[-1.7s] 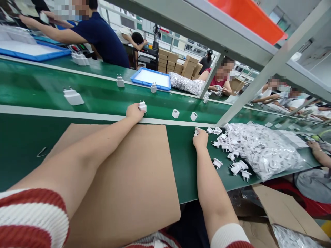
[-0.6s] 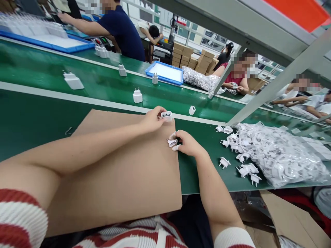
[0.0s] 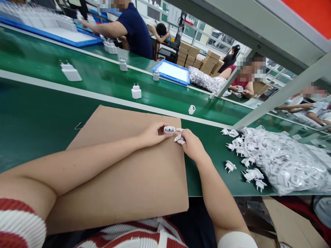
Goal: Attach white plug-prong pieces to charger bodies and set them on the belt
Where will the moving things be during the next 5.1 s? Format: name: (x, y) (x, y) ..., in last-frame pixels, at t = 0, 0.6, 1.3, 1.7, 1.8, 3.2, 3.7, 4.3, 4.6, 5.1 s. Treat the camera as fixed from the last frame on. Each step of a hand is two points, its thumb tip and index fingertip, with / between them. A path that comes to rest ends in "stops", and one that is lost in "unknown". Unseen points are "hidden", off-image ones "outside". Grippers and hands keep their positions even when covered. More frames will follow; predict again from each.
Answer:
white charger body: (169, 130) (170, 134) (166, 135) (167, 135) (168, 135) (108, 86) stops
white charger body: (191, 110) (191, 110) (191, 110) (191, 110) (191, 110) hidden (163, 107) (175, 136) stops
white plug-prong piece: (179, 139) (182, 133) (168, 132) (168, 131) (169, 132) (106, 80) stops
white plug-prong piece: hidden hidden hidden hidden hidden (215, 130) (208, 130) (194, 130) (194, 127) (184, 136)
left hand: (172, 135)/(170, 130) (174, 141)/(172, 137) (174, 141)/(171, 138) (172, 138)/(172, 134) (171, 139)/(171, 131) (162, 101)/(154, 88) (163, 111)/(162, 107) (178, 141)/(176, 138) (179, 144)/(177, 140) (179, 144)/(177, 140)
right hand: (183, 141)/(177, 134) (184, 134)/(183, 130) (178, 136)/(170, 133) (177, 135)/(173, 137) (177, 135)/(173, 137) (213, 133)/(216, 128) (206, 129)/(209, 126) (192, 127)/(193, 124) (190, 125)/(189, 125) (179, 136)/(182, 132)

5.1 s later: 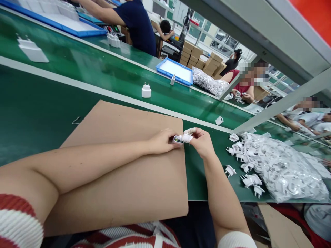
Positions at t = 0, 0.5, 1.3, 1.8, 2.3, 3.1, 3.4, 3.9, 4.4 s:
white charger body: (178, 140) (172, 138) (165, 138) (165, 138) (191, 146) (190, 142) (191, 142) (178, 103) (137, 95)
white charger body: (219, 121) (219, 121) (219, 121) (219, 121) (219, 121) (219, 121) (219, 121) (219, 121) (187, 107)
white plug-prong piece: (186, 138) (176, 136) (168, 136) (169, 137) (190, 142) (190, 139) (191, 138) (180, 100) (136, 90)
white plug-prong piece: hidden hidden hidden hidden hidden (217, 147) (210, 144) (212, 133) (210, 137)
left hand: (181, 146)/(179, 141) (181, 146)/(177, 143) (180, 146)/(177, 142) (180, 145)/(176, 143) (179, 146)/(179, 141) (180, 146)/(179, 143) (179, 146)/(178, 143) (169, 105)/(165, 101) (177, 108)/(170, 102)
right hand: (182, 138)/(185, 134) (182, 137)/(178, 134) (185, 139)/(179, 136) (185, 141)/(180, 139) (191, 152)/(200, 137) (217, 150)/(222, 147) (210, 150)/(211, 140) (207, 133)/(205, 132) (202, 135)/(204, 135)

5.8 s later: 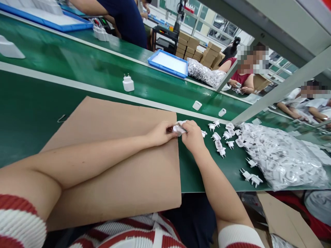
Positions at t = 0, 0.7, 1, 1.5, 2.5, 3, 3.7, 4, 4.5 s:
white charger body: (176, 130) (172, 131) (173, 133) (180, 116) (101, 76) stops
white charger body: (197, 105) (197, 105) (197, 105) (197, 105) (176, 112) (173, 129) (168, 128) (165, 128) (174, 129)
white plug-prong piece: (179, 128) (172, 130) (173, 132) (180, 111) (51, 49) stops
white plug-prong piece: hidden hidden hidden hidden (210, 123) (177, 127) (168, 125) (164, 125) (176, 125)
left hand: (179, 134)/(178, 132) (179, 134)/(177, 131) (175, 132)/(175, 125) (172, 115)/(174, 111) (175, 116)/(175, 111) (179, 135)/(176, 130) (177, 133)/(175, 131) (176, 134)/(177, 128) (174, 133)/(172, 130)
right hand: (185, 131)/(177, 129) (185, 130)/(178, 129) (184, 130)/(178, 128) (190, 129)/(196, 118) (195, 124)/(195, 121) (181, 126)/(178, 125) (183, 129)/(175, 125) (182, 128)/(176, 127) (180, 129)/(175, 121)

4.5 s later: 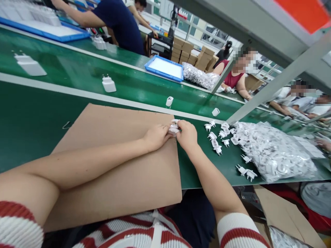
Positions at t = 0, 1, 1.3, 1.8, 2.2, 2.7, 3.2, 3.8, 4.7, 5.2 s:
white charger body: (173, 130) (140, 89) stops
white charger body: (170, 101) (167, 104) (167, 104) (174, 130) (168, 127) (168, 129) (170, 134) (169, 109) (109, 83) (109, 83)
white charger body: (216, 112) (216, 112) (216, 112) (216, 112) (216, 112) (216, 112) (216, 112) (216, 112) (169, 99) (169, 132)
white plug-prong piece: (174, 126) (101, 77) stops
white plug-prong piece: hidden (198, 118) (203, 124) (179, 129) (170, 125) (168, 126) (170, 131) (169, 105) (107, 78) (107, 78)
white plug-prong piece: hidden hidden hidden hidden hidden hidden hidden hidden (193, 122) (182, 127)
left hand: (173, 134)/(171, 131) (157, 106)/(163, 95) (170, 111)/(165, 106) (179, 137)/(173, 133) (179, 137)/(172, 133) (178, 137)/(172, 134) (172, 134)/(172, 130) (168, 114)/(166, 111) (170, 106)/(172, 101) (170, 142)/(174, 127)
right hand: (178, 130)/(174, 123) (192, 122)/(191, 117) (190, 123)/(189, 118) (182, 131)/(175, 126) (180, 131)/(174, 129) (181, 133)/(175, 131) (181, 132)/(175, 132) (201, 121)/(206, 115) (192, 122)/(194, 118) (181, 126)/(179, 122)

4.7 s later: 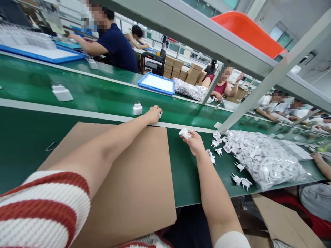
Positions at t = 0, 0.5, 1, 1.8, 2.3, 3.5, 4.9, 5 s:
white charger body: (159, 114) (154, 150) (143, 146) (147, 147) (158, 148) (90, 103) stops
white charger body: (218, 125) (218, 125) (218, 125) (218, 125) (218, 125) (186, 120) (163, 147) (162, 147)
white plug-prong piece: (184, 133) (172, 141) (157, 143) (158, 143) (161, 143) (88, 98) stops
white plug-prong piece: hidden (199, 144) (199, 144) (199, 144) (199, 144) (189, 135) (165, 144) (165, 144)
left hand: (162, 119)/(164, 114) (162, 156)/(166, 140) (162, 151)/(161, 148) (161, 149)/(163, 144) (160, 150)/(160, 145) (185, 123)/(187, 114) (167, 151)/(163, 148) (167, 151)/(162, 148)
right hand: (183, 134)/(185, 130) (172, 139)/(170, 135) (168, 146)/(160, 144) (169, 146)/(161, 146) (167, 146)/(161, 144) (190, 139)/(189, 132) (172, 145)/(165, 144) (172, 145)/(165, 144)

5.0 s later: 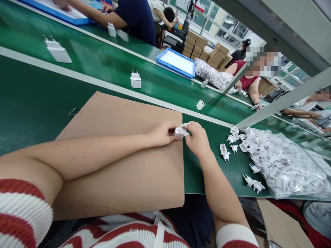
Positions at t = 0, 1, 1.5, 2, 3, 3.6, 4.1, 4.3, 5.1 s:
white charger body: (178, 133) (189, 143) (175, 90) (128, 78) stops
white charger body: (200, 105) (200, 105) (200, 105) (185, 97) (181, 139) (180, 137) (177, 137) (178, 137) (180, 140)
white plug-prong piece: (182, 130) (186, 133) (169, 87) (120, 69) stops
white plug-prong piece: (223, 148) (223, 148) (220, 140) (210, 130) (185, 136) (192, 136) (182, 136) stops
left hand: (182, 138)/(177, 135) (179, 134)/(181, 129) (165, 94)/(163, 88) (179, 102)/(180, 97) (183, 144)/(179, 141) (183, 146)/(184, 136) (183, 142)/(178, 139) (183, 143)/(178, 139) (178, 141)/(175, 141)
right hand: (188, 133)/(181, 130) (187, 133)/(188, 125) (218, 141)/(216, 136) (208, 132)/(207, 125) (189, 141)/(181, 137) (188, 135)/(187, 132) (185, 140)/(178, 136) (186, 140)/(179, 136) (188, 139)/(181, 136)

